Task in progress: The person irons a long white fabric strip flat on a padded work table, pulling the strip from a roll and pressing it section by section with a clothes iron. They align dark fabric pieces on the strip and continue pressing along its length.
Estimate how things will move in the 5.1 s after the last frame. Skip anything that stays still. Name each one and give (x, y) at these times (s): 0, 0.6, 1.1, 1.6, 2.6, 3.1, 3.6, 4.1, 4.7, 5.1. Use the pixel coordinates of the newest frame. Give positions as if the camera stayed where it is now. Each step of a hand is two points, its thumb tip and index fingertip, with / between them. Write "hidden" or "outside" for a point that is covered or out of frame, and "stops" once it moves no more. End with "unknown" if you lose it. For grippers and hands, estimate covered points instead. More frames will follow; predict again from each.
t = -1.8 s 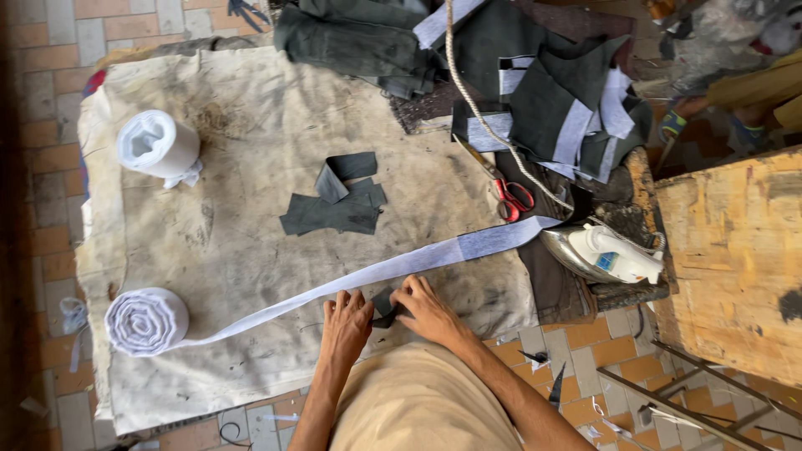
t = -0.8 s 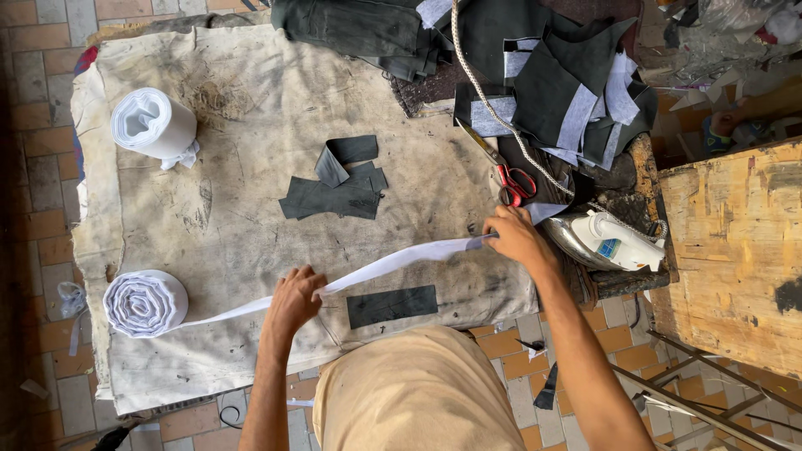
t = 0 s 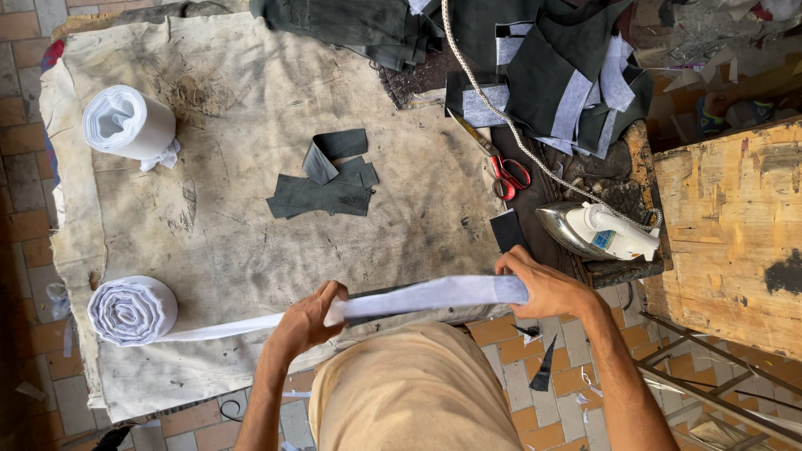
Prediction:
long white fabric strip: (420, 296) (401, 300) (396, 317) (391, 296) (394, 304) (397, 301) (413, 298) (389, 277) (375, 270) (374, 270)
dark rectangular fabric piece: (382, 301) (382, 301) (382, 301) (382, 301) (401, 262) (396, 264) (384, 267) stops
left hand: (347, 326)/(342, 298) (330, 317)/(330, 309) (320, 332)/(331, 314) (308, 310)/(307, 308) (389, 277)/(394, 256) (391, 270)/(398, 246) (392, 317)/(383, 302) (332, 290)/(316, 302) (312, 289)/(299, 291) (311, 290)/(298, 290)
right hand: (514, 308)/(499, 271) (498, 287)/(497, 280) (484, 304)/(480, 292) (502, 288)/(502, 271) (466, 296)/(451, 276) (468, 307)/(452, 278) (479, 287)/(465, 260) (467, 258)/(469, 245) (436, 248)/(450, 228) (435, 249)/(449, 229)

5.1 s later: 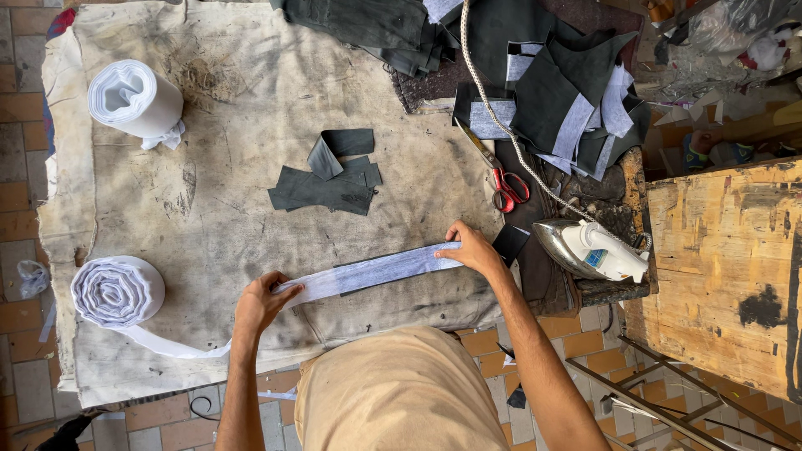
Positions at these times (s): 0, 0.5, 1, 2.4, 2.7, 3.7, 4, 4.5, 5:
white clothes iron: (591, 252) (591, 252) (591, 252) (583, 248) (621, 246) (416, 265) (414, 267) (423, 276) (430, 256)
long white fabric strip: (370, 272) (368, 272) (370, 272) (333, 283) stops
left hand: (304, 286)/(290, 286) (307, 289)/(292, 272) (331, 295)/(332, 268) (357, 311)/(351, 271) (364, 304)/(355, 266) (317, 303)/(311, 276) (318, 309)/(310, 282) (323, 323)/(318, 294) (315, 300)/(309, 273)
right hand: (431, 255)/(446, 237) (433, 253)/(446, 234) (418, 263)/(434, 250) (585, 250)/(604, 243) (614, 242)/(634, 240) (424, 290)/(445, 271) (419, 292)/(432, 277) (432, 301)/(443, 288) (442, 272)/(451, 259)

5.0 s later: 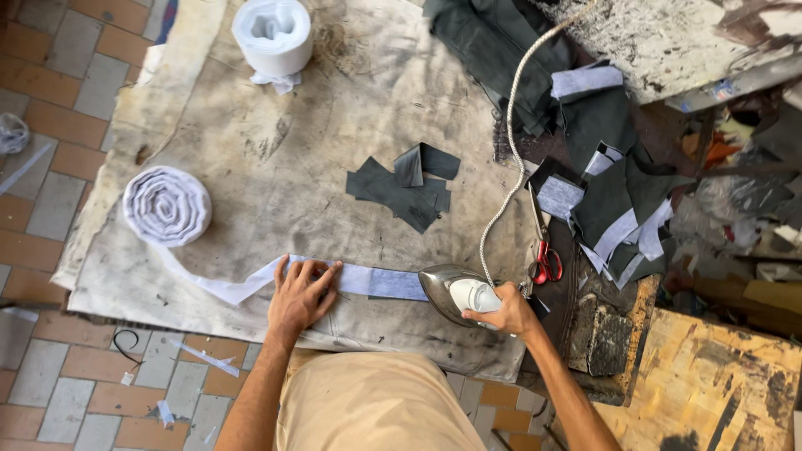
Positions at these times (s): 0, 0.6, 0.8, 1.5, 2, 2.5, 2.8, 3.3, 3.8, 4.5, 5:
white clothes iron: (464, 296) (399, 282) (402, 284) (407, 294) (403, 284) (575, 322) (611, 338) (624, 348) stops
long white fabric strip: (358, 279) (358, 279) (358, 279) (358, 279) (358, 279) (358, 279) (358, 279) (376, 278) (389, 280) (362, 269) (399, 277)
dark rectangular fabric piece: (399, 286) (399, 286) (399, 286) (399, 286) (399, 286) (399, 286) (399, 286) (399, 286) (470, 257) (405, 261) (441, 278)
left hand: (332, 290)/(340, 262) (333, 286)/(332, 259) (328, 286)/(324, 261) (323, 305)/(320, 282) (310, 288)/(304, 264) (306, 271)/(305, 251) (312, 268)/(309, 248) (305, 273)/(304, 250) (314, 277)/(315, 255) (314, 279)/(313, 256) (307, 286)/(316, 267)
right hand: (464, 314)/(474, 304) (400, 304)/(426, 291) (401, 310)/(423, 299) (399, 324)/(422, 317) (386, 311)/(401, 294) (555, 330)/(573, 322) (592, 319)/(610, 326) (483, 319)/(511, 287) (611, 256)/(616, 253) (493, 243)/(486, 234) (529, 288)/(534, 278)

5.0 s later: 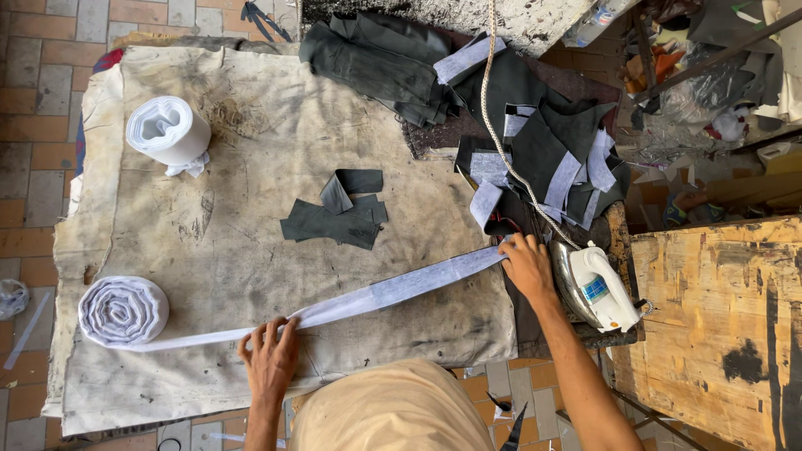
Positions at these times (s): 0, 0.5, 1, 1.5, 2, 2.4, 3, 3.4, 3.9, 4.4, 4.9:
long white fabric strip: (370, 298) (319, 303) (360, 317) (374, 338) (381, 277) (365, 286) (360, 294) (360, 294) (373, 303) (365, 306) (348, 306)
dark rectangular fabric piece: (411, 284) (378, 295) (414, 315) (398, 336) (388, 274) (407, 280) (394, 291) (394, 291) (443, 292) (453, 286) (450, 287)
left hand: (292, 337)/(293, 316) (209, 318)/(210, 317) (486, 317)/(482, 290) (455, 329)/(437, 315) (302, 298)/(329, 282) (309, 332)/(310, 308) (302, 305)/(297, 284) (341, 290)/(344, 275) (281, 343)/(272, 314) (189, 351)/(199, 312) (133, 324)/(100, 283)
right hand: (501, 263)/(501, 252) (515, 274)/(530, 278) (507, 295)/(530, 294) (510, 324)/(521, 304) (520, 242)/(515, 240) (507, 265)/(498, 244) (400, 279)/(399, 268) (421, 290)/(418, 273) (468, 291)/(473, 274) (485, 281)/(496, 269) (479, 286)/(476, 275)

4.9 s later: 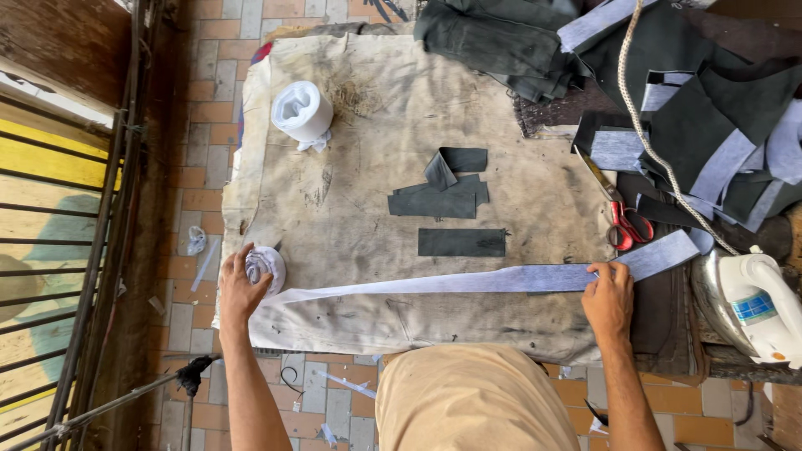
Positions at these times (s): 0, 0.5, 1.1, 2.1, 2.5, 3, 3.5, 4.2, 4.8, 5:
long white fabric strip: (445, 283) (462, 285) (465, 290) (468, 269) (472, 266) (459, 268) (455, 271) (454, 268) (449, 266) (446, 261)
dark rectangular fabric piece: (556, 278) (536, 283) (571, 281) (582, 264) (572, 260) (566, 263) (557, 264) (550, 260) (570, 276) (571, 271)
left hand: (272, 274)/(251, 238) (389, 302)/(393, 276) (386, 313)/(380, 277) (379, 286)/(380, 267) (393, 279)/(387, 269) (375, 264)/(371, 262) (370, 266)/(365, 261) (371, 262)/(360, 262) (370, 259)/(360, 260) (368, 255)/(359, 256)
right hand: (592, 281)/(590, 268) (542, 309)/(549, 282) (568, 321)/(571, 274) (588, 253)/(585, 249) (570, 251)/(574, 245) (548, 257)/(551, 253) (541, 259)/(545, 254) (536, 256)/(545, 248) (527, 257)/(525, 250) (524, 254)/(526, 248)

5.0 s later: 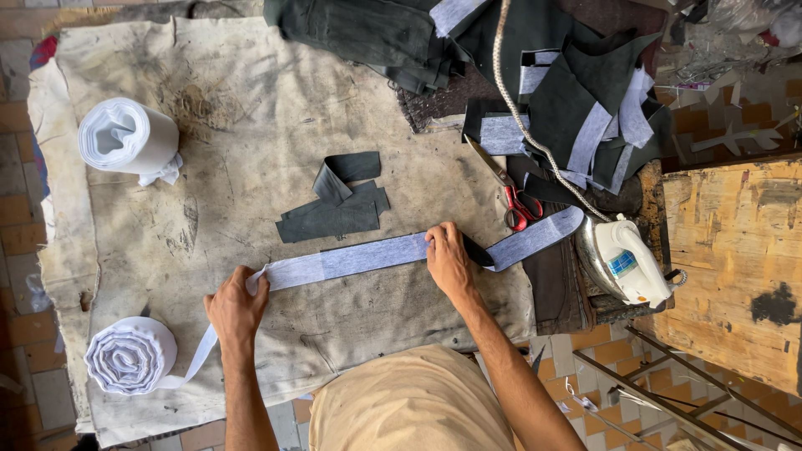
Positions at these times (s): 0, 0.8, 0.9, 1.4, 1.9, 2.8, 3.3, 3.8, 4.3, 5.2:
white clothes iron: (624, 261) (624, 261) (624, 261) (624, 261) (624, 261) (624, 261) (630, 265) (432, 238) (409, 251) (408, 261)
long white fabric strip: (355, 259) (343, 247) (343, 246) (356, 244) (359, 246) (333, 258) stops
dark rectangular fabric piece: (474, 249) (472, 244) (473, 244) (472, 244) (468, 235) (461, 236) (461, 236) hidden hidden hidden
left hand: (265, 277)/(254, 280) (260, 259)/(248, 260) (261, 258)/(243, 258) (360, 267)/(350, 244) (366, 278)/(357, 246) (375, 279)/(364, 246) (381, 273)/(371, 240) (385, 273)/(354, 238) (315, 288)/(298, 261) (310, 300)/(295, 273)
right hand: (429, 242)/(430, 236) (424, 235)/(427, 227) (419, 235)/(427, 226) (407, 240)/(425, 227) (476, 231)/(481, 227) (599, 251)/(640, 214) (618, 256)/(644, 247) (442, 251)/(452, 223) (421, 274)/(438, 260) (419, 281)/(438, 275)

